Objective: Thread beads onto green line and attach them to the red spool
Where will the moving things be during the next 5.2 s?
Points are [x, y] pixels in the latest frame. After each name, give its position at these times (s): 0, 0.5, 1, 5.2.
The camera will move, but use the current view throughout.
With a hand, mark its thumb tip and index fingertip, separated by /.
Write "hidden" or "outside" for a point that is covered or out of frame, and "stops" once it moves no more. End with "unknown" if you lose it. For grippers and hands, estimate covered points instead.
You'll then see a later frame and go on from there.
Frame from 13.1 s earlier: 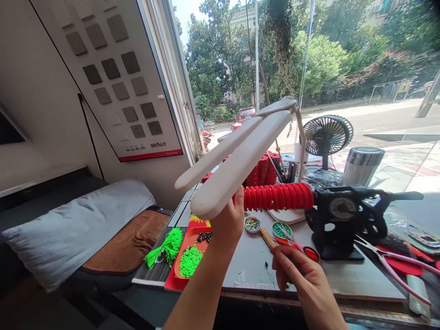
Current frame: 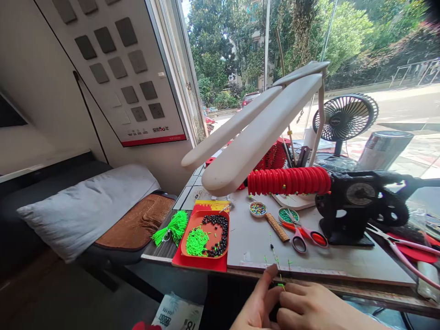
left hand: outside/[277, 267] outside/[279, 270] [279, 305]/[292, 287] unknown

